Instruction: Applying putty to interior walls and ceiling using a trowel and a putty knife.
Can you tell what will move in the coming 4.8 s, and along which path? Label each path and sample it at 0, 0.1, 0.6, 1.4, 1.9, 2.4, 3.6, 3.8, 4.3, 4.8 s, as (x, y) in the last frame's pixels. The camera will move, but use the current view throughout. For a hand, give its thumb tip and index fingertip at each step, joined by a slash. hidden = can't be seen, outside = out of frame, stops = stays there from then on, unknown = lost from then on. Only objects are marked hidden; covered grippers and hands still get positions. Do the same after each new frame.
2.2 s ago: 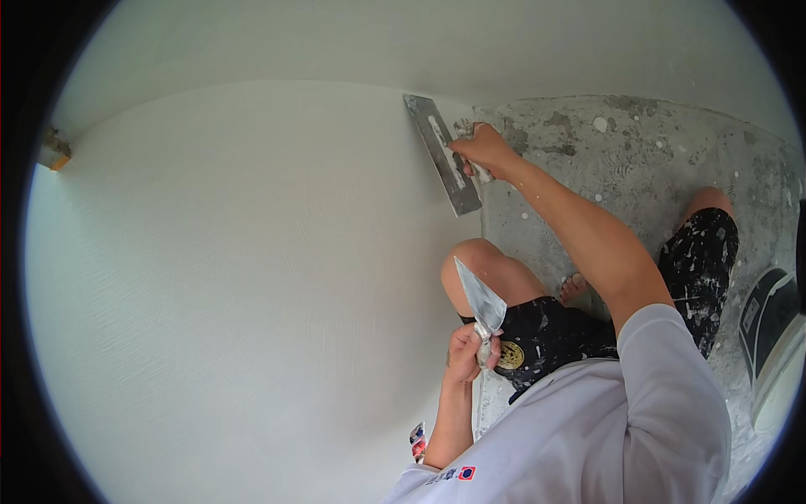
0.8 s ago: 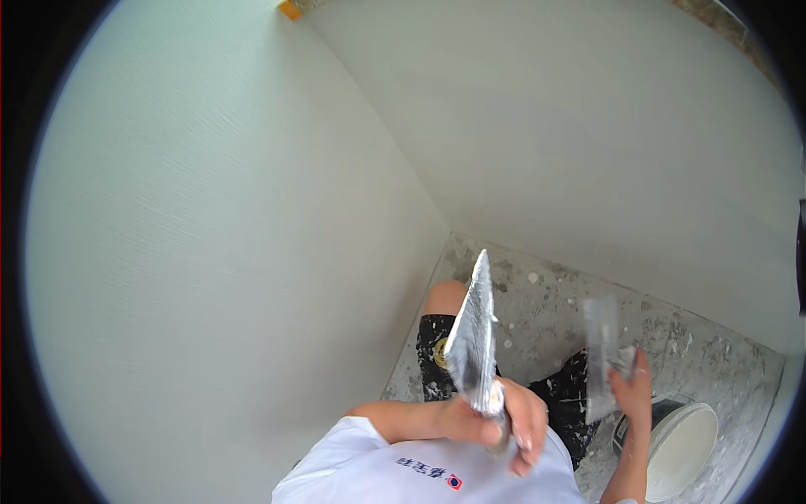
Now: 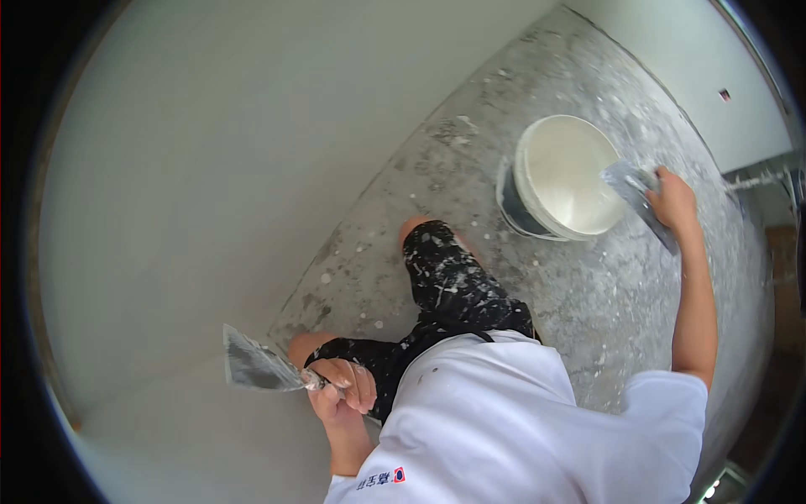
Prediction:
rectangular steel trowel: (639, 205) (624, 211) (572, 221) (627, 176) (571, 137) (443, 214) outside outside (169, 215) (140, 396)
wide putty knife: (267, 367) (299, 340) (338, 341) (377, 289) (431, 242) (378, 272) (342, 311) (359, 300) (344, 352) (314, 397)
left hand: (328, 400)/(346, 394) (343, 373)/(358, 366) (367, 364)/(385, 356) (381, 321)/(392, 319) (405, 275)/(418, 282) (360, 317)/(376, 326) (353, 333)/(344, 331) (367, 326)/(357, 325) (364, 365)/(357, 366) (337, 410)/(336, 403)
right hand: (649, 194)/(654, 174) (628, 197)/(626, 178) (573, 215)/(574, 216) (641, 194)/(647, 175) (584, 151)/(569, 122) (442, 229)/(448, 218) outside outside (185, 243)/(200, 227) (150, 384)/(153, 368)

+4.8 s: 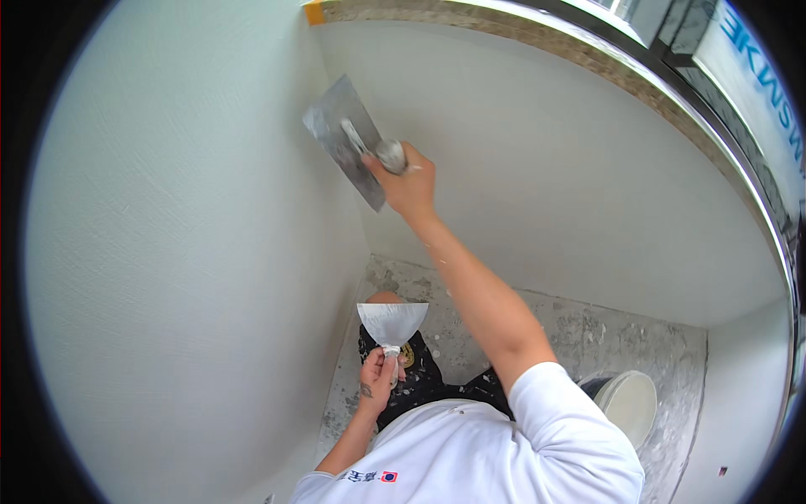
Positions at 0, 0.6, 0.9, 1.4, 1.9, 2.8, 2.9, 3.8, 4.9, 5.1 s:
rectangular steel trowel: (349, 141) (567, 306) (576, 314) (479, 314) (410, 210) (605, 227) (639, 237) (630, 295) (550, 311) (533, 250)
wide putty knife: (392, 329) (530, 315) (498, 285) (450, 279) (362, 336) (408, 313) (419, 316) (557, 331) (487, 282) (478, 303)
left hand: (392, 354)/(395, 350) (495, 327)/(498, 339) (472, 309)/(482, 319) (431, 314)/(437, 301) (364, 355)/(360, 351) (406, 338)/(400, 336) (414, 338)/(411, 335) (528, 336)/(525, 347) (470, 293)/(468, 281) (460, 326)/(457, 321)
right hand: (373, 157)/(391, 160) (574, 309)/(576, 300) (585, 325)/(581, 328) (473, 347)/(475, 326) (383, 226)/(392, 218) (598, 249)/(592, 232) (634, 256)/(625, 240) (618, 306)/(619, 295) (562, 272)/(549, 266) (557, 220)/(541, 222)

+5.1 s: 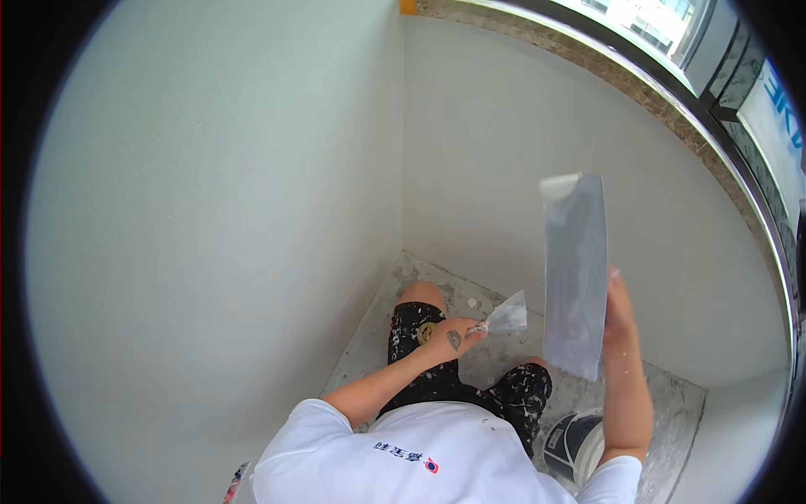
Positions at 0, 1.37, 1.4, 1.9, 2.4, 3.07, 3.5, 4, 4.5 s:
rectangular steel trowel: (574, 275) (609, 122) (624, 130) (584, 333) (608, 363) (586, 336) (591, 165) (620, 142) (730, 236)
wide putty knife: (504, 318) (493, 333) (494, 333) (547, 331) (523, 285) (531, 308) (495, 326) stops
left hand: (483, 335)/(480, 331) (474, 352)/(474, 347) (474, 352)/(474, 345) (513, 344)/(517, 356) (496, 310)/(499, 318) (503, 323)/(503, 310) (475, 343)/(472, 339) stops
right hand: (601, 251)/(586, 250) (628, 152)/(647, 142) (640, 163)/(658, 154) (608, 338)/(609, 333) (630, 344)/(618, 345) (628, 337)/(608, 336) (596, 180)/(624, 188) (623, 157)/(652, 157) (737, 257)/(747, 248)

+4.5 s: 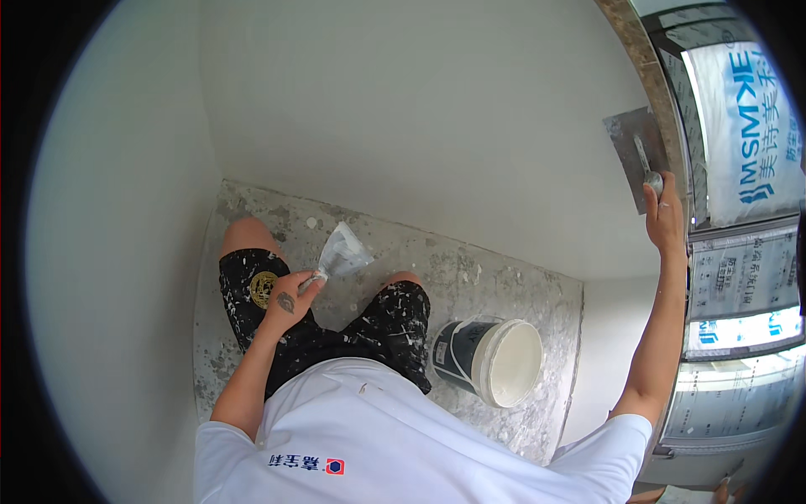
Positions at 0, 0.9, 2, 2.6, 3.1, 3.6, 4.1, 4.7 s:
rectangular steel trowel: (640, 159) (473, 244) outside outside (560, 76) (617, 171) (640, 214) (591, 256)
wide putty knife: (339, 256) (385, 211) (282, 275) (280, 274) (281, 271) (269, 278) (289, 280) (414, 253)
left hand: (322, 283)/(320, 278) (358, 243)/(359, 251) (272, 307)/(290, 307) (272, 308)/(289, 308) (269, 302)/(284, 305) (257, 303)/(272, 311) (279, 301)/(288, 311) (397, 266)/(392, 276)
right hand: (650, 183)/(659, 175) (474, 292)/(483, 272) outside outside (568, 103)/(530, 72) (620, 189)/(600, 164) (646, 230)/(634, 210) (589, 270)/(592, 268)

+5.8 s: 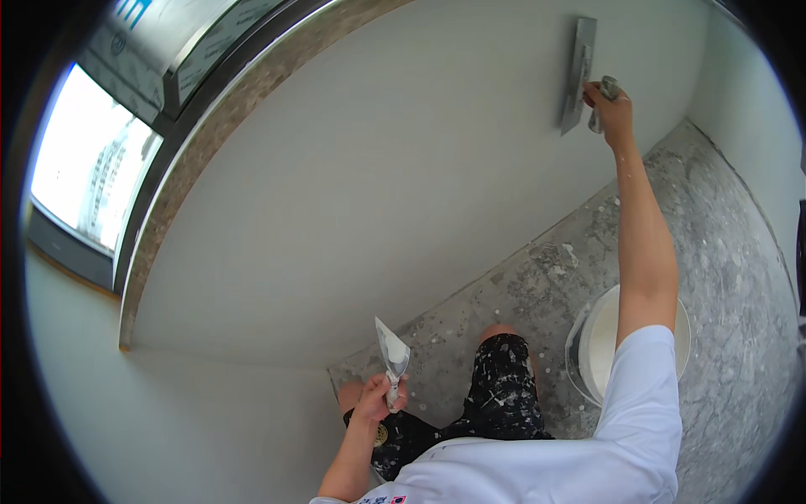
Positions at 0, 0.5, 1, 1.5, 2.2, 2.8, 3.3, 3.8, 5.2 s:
rectangular steel trowel: (581, 76) (367, 199) (284, 271) (340, 298) (374, 337) (281, 297) (182, 261) (385, 365) (319, 238)
wide putty knife: (393, 354) (379, 393) (371, 409) (364, 394) (352, 377) (376, 391) (391, 392) (388, 382) (357, 402)
left hand: (382, 381)/(404, 377) (372, 416)/(393, 413) (369, 436)/(385, 434) (366, 422)/(380, 422) (354, 403)/(366, 404) (377, 417)/(384, 411) (393, 420)/(401, 419) (390, 413)/(404, 413) (360, 430)/(376, 420)
right hand: (588, 84)/(589, 87) (383, 218)/(399, 218) (284, 295)/(305, 288) (345, 309)/(350, 296) (391, 346)/(413, 359) (297, 338)/(296, 307) (210, 298)/(222, 261) (388, 365)/(389, 351) (344, 246)/(337, 245)

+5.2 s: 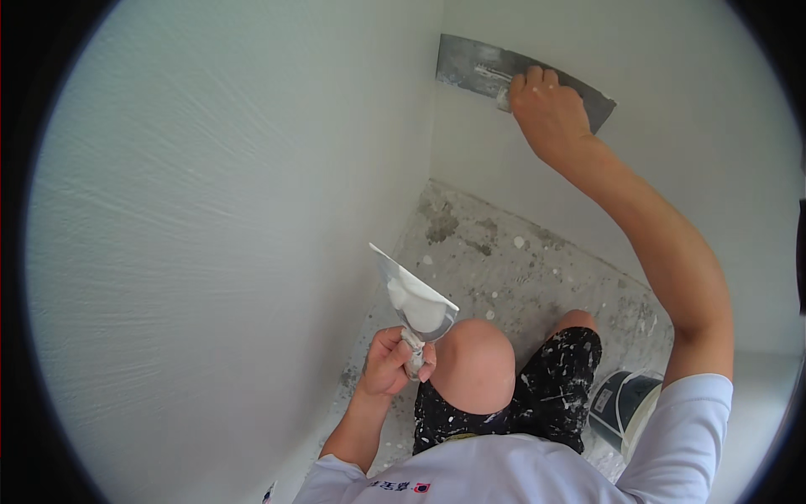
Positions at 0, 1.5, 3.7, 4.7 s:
rectangular steel trowel: (516, 76) (501, 219) (558, 212) (623, 116)
wide putty knife: (417, 304) (446, 296) (471, 317) (482, 314)
left hand: (398, 345)/(425, 341) (419, 338)/(433, 346) (445, 363)/(455, 370) (452, 356)/(462, 365)
right hand: (538, 107)/(533, 99) (511, 218)/(503, 247) (537, 226)/(552, 212) (647, 150)/(651, 140)

